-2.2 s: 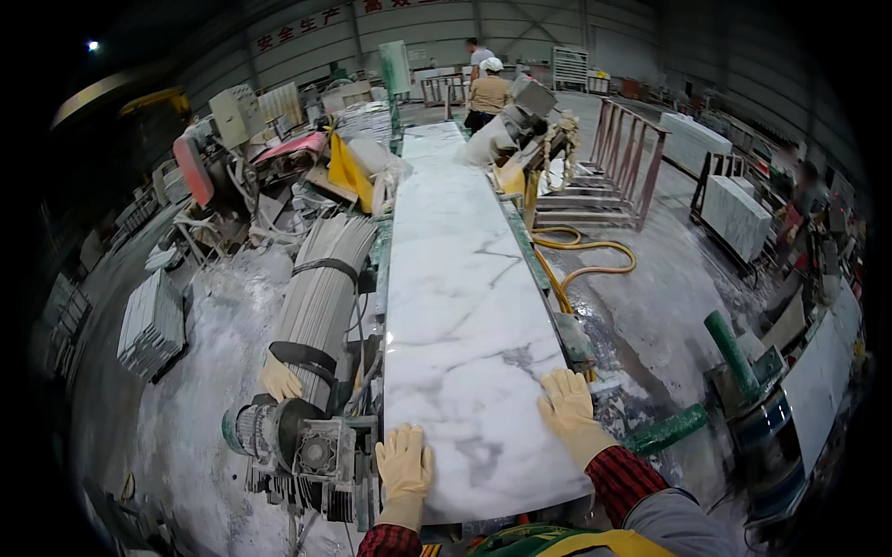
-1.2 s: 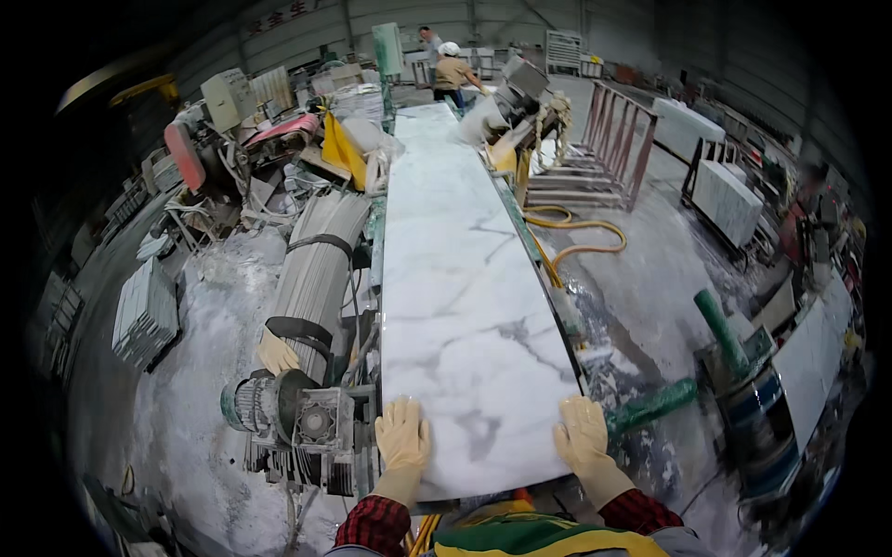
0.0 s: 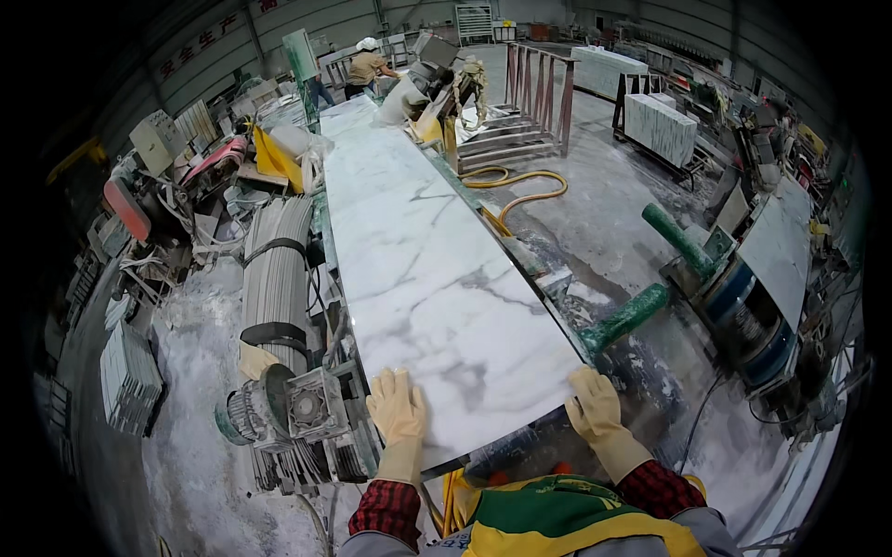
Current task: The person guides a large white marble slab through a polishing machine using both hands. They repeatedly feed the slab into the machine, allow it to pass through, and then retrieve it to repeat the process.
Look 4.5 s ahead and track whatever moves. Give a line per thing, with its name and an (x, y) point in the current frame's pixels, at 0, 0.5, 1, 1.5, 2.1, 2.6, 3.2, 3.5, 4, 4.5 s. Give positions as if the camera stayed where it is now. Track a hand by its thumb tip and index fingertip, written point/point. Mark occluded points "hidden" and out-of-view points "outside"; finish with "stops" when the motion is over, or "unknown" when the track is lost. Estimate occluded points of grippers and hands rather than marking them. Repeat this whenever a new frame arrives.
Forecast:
white marble slab with bold grey veins: (467, 355) (468, 359) (466, 361) (475, 365) (476, 367) (488, 378) (484, 379) (477, 381) (485, 390) (490, 392)
left hand: (417, 391)/(401, 372) (415, 394)/(399, 375) (414, 399)/(400, 380) (416, 403)/(402, 384) (420, 408)/(403, 388) (421, 182)/(386, 143) (458, 288)/(449, 248) (439, 350)/(404, 307) (418, 154)/(358, 120) (419, 204)/(376, 140)
right hand: (572, 400)/(573, 378) (578, 408)/(578, 384) (582, 410)/(579, 391) (581, 426)/(578, 422) (547, 428)/(555, 435) (557, 421)/(571, 439) (555, 425)/(561, 442) (552, 430)/(557, 444) (553, 434)/(555, 448) (559, 436)/(566, 451)

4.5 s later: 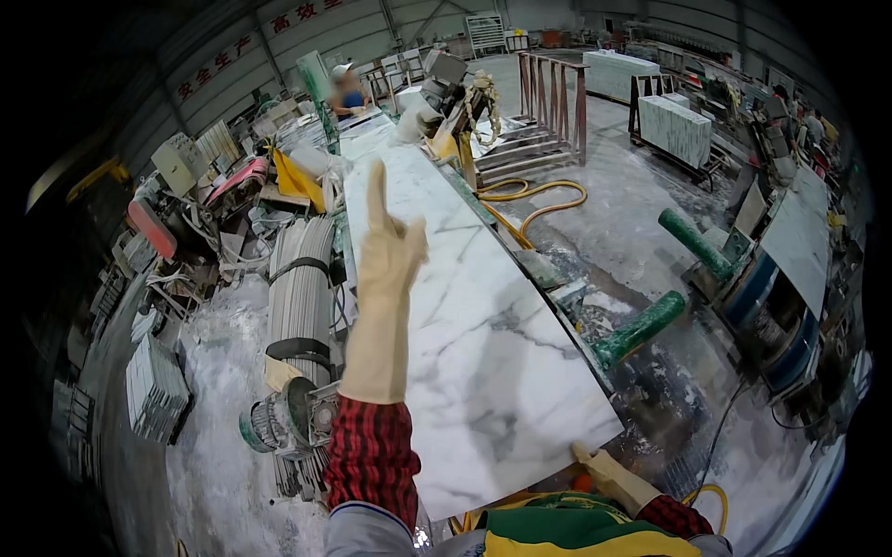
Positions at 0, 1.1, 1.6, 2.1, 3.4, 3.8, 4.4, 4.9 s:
white marble slab with bold grey veins: (505, 404) (497, 391) (557, 381) (751, 320) (769, 313) (776, 295) (783, 288) (784, 288)
left hand: (418, 226)/(372, 167) (444, 332)/(431, 335) (462, 317)/(435, 322) (612, 267)/(595, 287) (722, 283)/(711, 294) (727, 277)/(721, 278) (734, 275)/(729, 268) (731, 280)/(725, 271)
right hand: (572, 447)/(581, 461) (579, 452)/(564, 465) (581, 463)/(563, 472) (736, 381)/(737, 371) (790, 383)/(783, 388) (778, 403)/(768, 417) (784, 387)/(777, 396) (787, 383)/(779, 391)

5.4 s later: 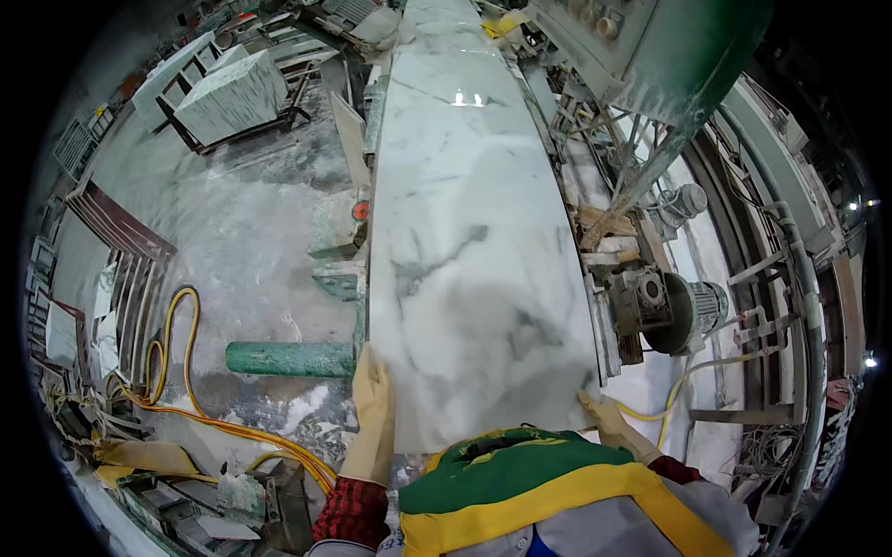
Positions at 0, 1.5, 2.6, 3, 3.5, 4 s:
white marble slab with bold grey veins: (481, 330) (476, 403) (463, 436) stops
left hand: (380, 363)/(366, 345) (300, 545)/(290, 539) outside outside outside outside
right hand: (582, 398)/(575, 394) (444, 394)/(426, 379) outside/(400, 553) outside outside outside

